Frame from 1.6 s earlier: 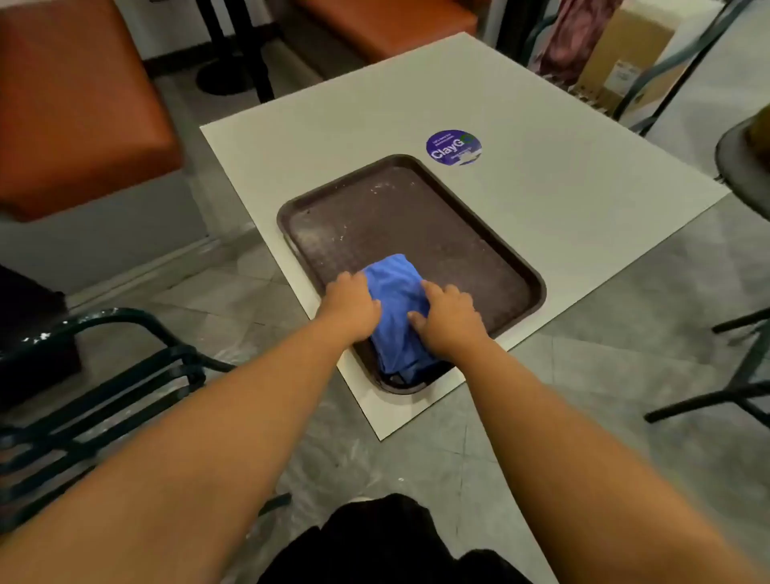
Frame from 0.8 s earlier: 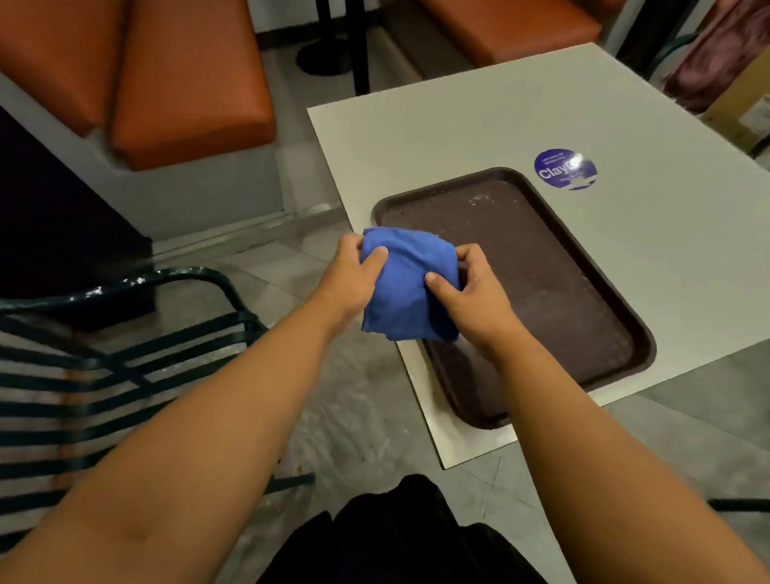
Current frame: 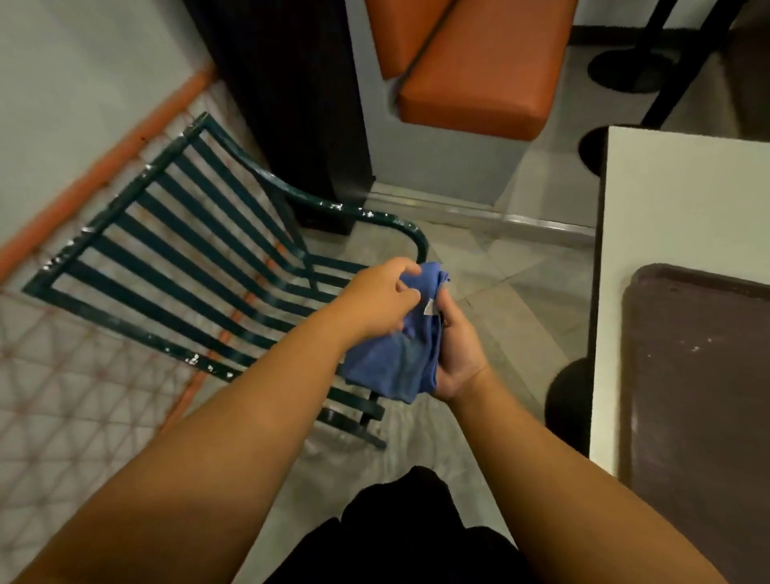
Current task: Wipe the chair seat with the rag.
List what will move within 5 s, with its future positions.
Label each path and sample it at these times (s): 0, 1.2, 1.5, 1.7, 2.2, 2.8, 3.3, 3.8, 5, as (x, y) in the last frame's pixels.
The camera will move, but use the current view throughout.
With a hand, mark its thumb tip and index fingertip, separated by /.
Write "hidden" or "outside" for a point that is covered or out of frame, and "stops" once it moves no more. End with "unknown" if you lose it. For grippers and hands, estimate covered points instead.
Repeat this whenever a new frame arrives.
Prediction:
blue rag: (403, 343) (317, 413) (317, 416) (320, 415) (337, 416) (338, 433) (338, 437) stops
left hand: (410, 293)/(421, 271) (273, 396)/(283, 380) (279, 399)/(289, 379) (283, 401)/(295, 377) (296, 406)/(304, 375) (319, 405)/(323, 384) stops
right hand: (434, 287)/(391, 290) (312, 434)/(302, 409) (319, 439)/(310, 404) (319, 441)/(310, 406) (341, 437)/(341, 400) (347, 400)/(335, 409) (350, 410)/(340, 414) (354, 415)/(348, 418) (356, 419)/(352, 419)

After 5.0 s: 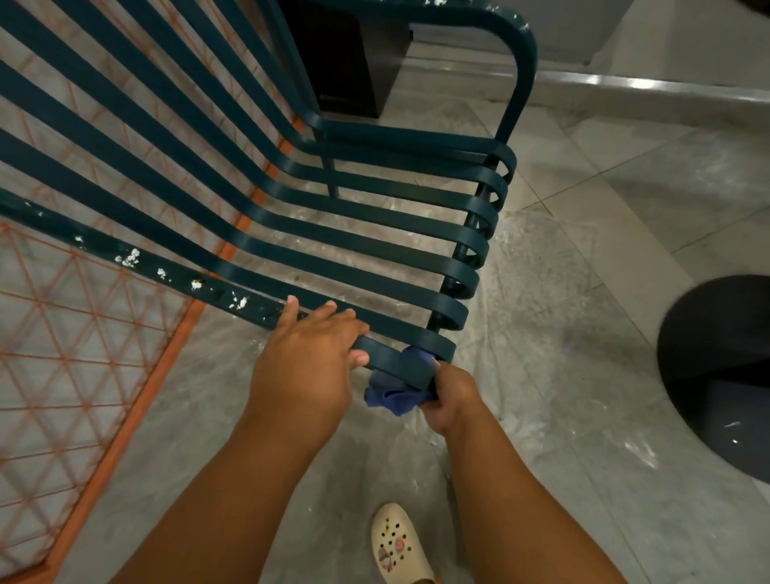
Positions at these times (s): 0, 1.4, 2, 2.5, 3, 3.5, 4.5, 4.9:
blue rag: (401, 388) (314, 325) (312, 327) (345, 335) (335, 338) (350, 328) (298, 312) (285, 317)
left hand: (367, 332)/(371, 298) (244, 362)/(189, 300) (229, 384)/(179, 330) (236, 362)/(215, 306) (255, 361)/(239, 303) (246, 361)/(233, 304) (202, 357)/(172, 314) (198, 369)/(171, 324)
right hand: (420, 361)/(412, 360) (308, 339)/(303, 288) (271, 310)/(299, 305) (313, 355)/(289, 297) (273, 292)/(306, 344) (310, 350)/(294, 297) (240, 338)/(200, 296) (248, 331)/(205, 267)

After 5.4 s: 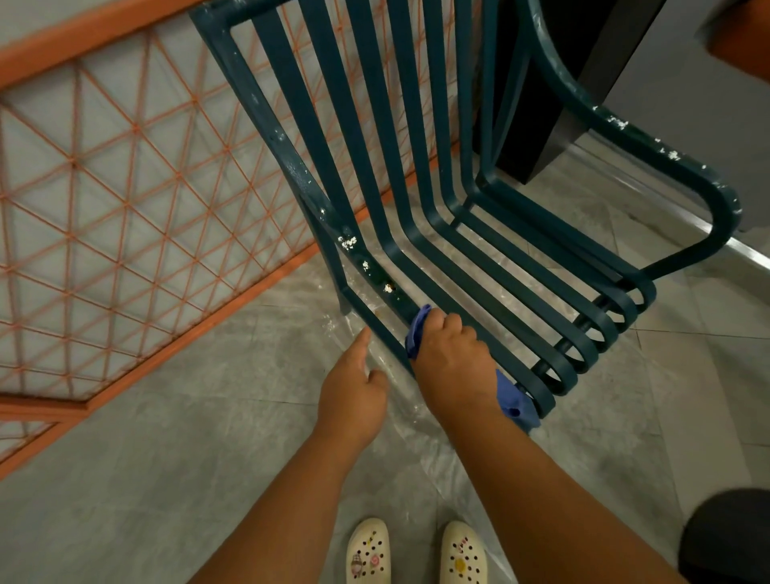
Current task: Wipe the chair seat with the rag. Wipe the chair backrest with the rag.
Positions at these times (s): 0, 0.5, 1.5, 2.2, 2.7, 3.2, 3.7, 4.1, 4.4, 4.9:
blue rag: (472, 370) (445, 346) (445, 349) (461, 367) (460, 345) (427, 319) (429, 328) (418, 319) (402, 306) (389, 291)
left hand: (376, 363)/(366, 319) (390, 371)/(380, 326) (394, 363)/(381, 321) (403, 364)/(396, 321) (463, 348)/(463, 326) (417, 330)/(398, 309) (434, 303)/(418, 311) (433, 302)/(401, 312) (385, 267)/(375, 290) (389, 267)/(397, 294)
right hand: (426, 339)/(441, 313) (428, 310)/(421, 312) (427, 368)/(402, 333) (445, 335)/(450, 354) (484, 326)/(484, 286) (433, 358)/(451, 352) (481, 349)/(474, 379) (458, 311)/(441, 347) (453, 315)/(445, 337) (418, 282)/(411, 307)

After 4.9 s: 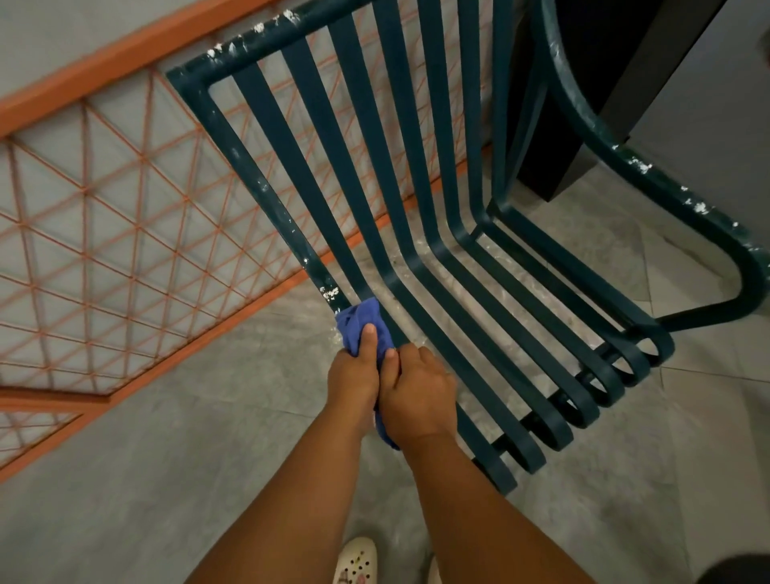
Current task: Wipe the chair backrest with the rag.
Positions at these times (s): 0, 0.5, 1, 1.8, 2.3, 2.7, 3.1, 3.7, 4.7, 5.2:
blue rag: (371, 343) (368, 341) (352, 327) (351, 312) (342, 293) (334, 293) (328, 284) (323, 277) (319, 268) (312, 254)
left hand: (369, 322)/(381, 344) (375, 320)/(375, 334) (336, 311)/(353, 324) (351, 303)/(335, 302) (342, 279)/(329, 284) (319, 275)/(326, 282) (313, 269)/(320, 277) (306, 253)/(321, 268) (335, 259)/(310, 255) (322, 247)/(300, 250)
right hand: (394, 346)/(389, 365) (396, 348)/(390, 369) (394, 346)/(389, 364) (391, 349)/(390, 361) (383, 350)/(385, 366) (368, 303)/(372, 311) (351, 295)/(352, 295) (348, 296)/(350, 301) (360, 292)/(366, 283) (353, 292)/(358, 282)

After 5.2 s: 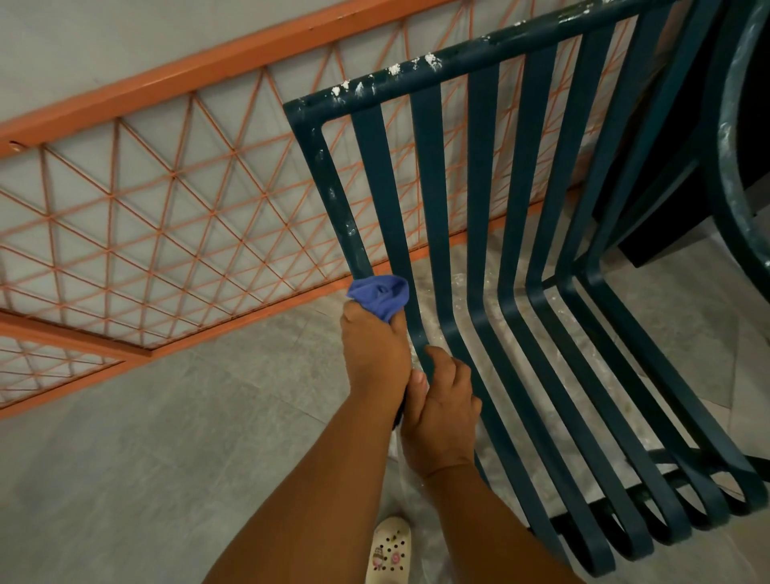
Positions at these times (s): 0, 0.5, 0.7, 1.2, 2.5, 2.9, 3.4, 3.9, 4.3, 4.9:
blue rag: (381, 303) (379, 295) (371, 278) (361, 241) (351, 208) (336, 236) (379, 307) (407, 390) (387, 319) (376, 263)
left hand: (393, 300)/(369, 295) (392, 286)/(370, 279) (387, 285)/(344, 271) (369, 241)/(335, 229) (356, 197)/(327, 188) (303, 187)/(332, 203) (382, 281)/(380, 288) (392, 331)/(434, 360) (386, 283)/(374, 284) (360, 223)/(364, 219)
right hand: (419, 369)/(424, 350) (411, 335)/(419, 307) (392, 368)/(400, 334) (398, 338)/(393, 322) (375, 344)/(396, 314) (374, 345)/(396, 315) (380, 395)/(415, 316) (433, 459)/(433, 353) (430, 374)/(449, 325) (356, 265)/(377, 231)

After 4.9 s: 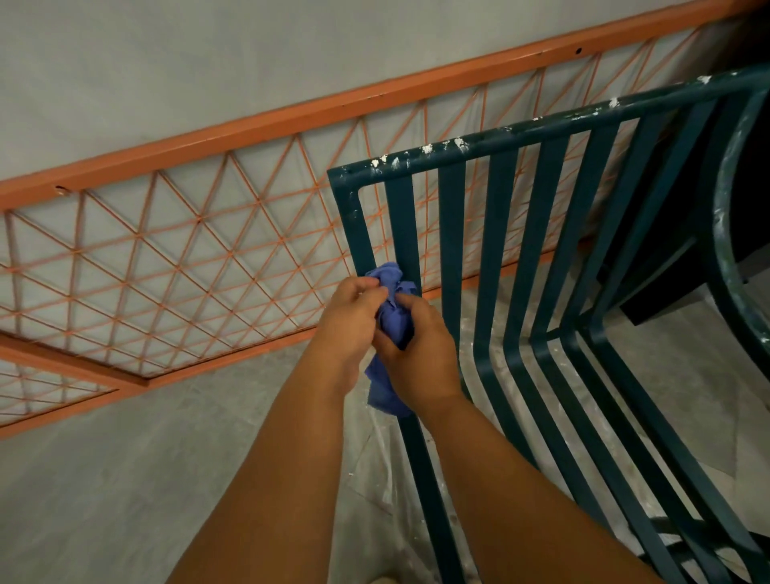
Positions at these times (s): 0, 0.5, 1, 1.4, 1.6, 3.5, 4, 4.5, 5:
blue rag: (392, 323) (377, 280) (347, 259) (340, 221) (349, 217) (375, 297) (374, 293) (395, 210) (394, 168)
left hand: (380, 285)/(384, 281) (337, 235)/(333, 219) (309, 244)/(346, 241) (303, 245)/(338, 237) (306, 244)/(342, 235) (331, 241)/(348, 242) (322, 236)/(353, 251) (312, 171)/(322, 155) (330, 183)/(339, 178)
right hand: (374, 324)/(394, 292) (375, 303)/(371, 274) (361, 285)/(340, 244) (351, 258)/(331, 210) (354, 238)/(343, 206) (384, 289)/(379, 269) (372, 240)/(358, 229) (422, 203)/(430, 142) (374, 195)/(354, 137)

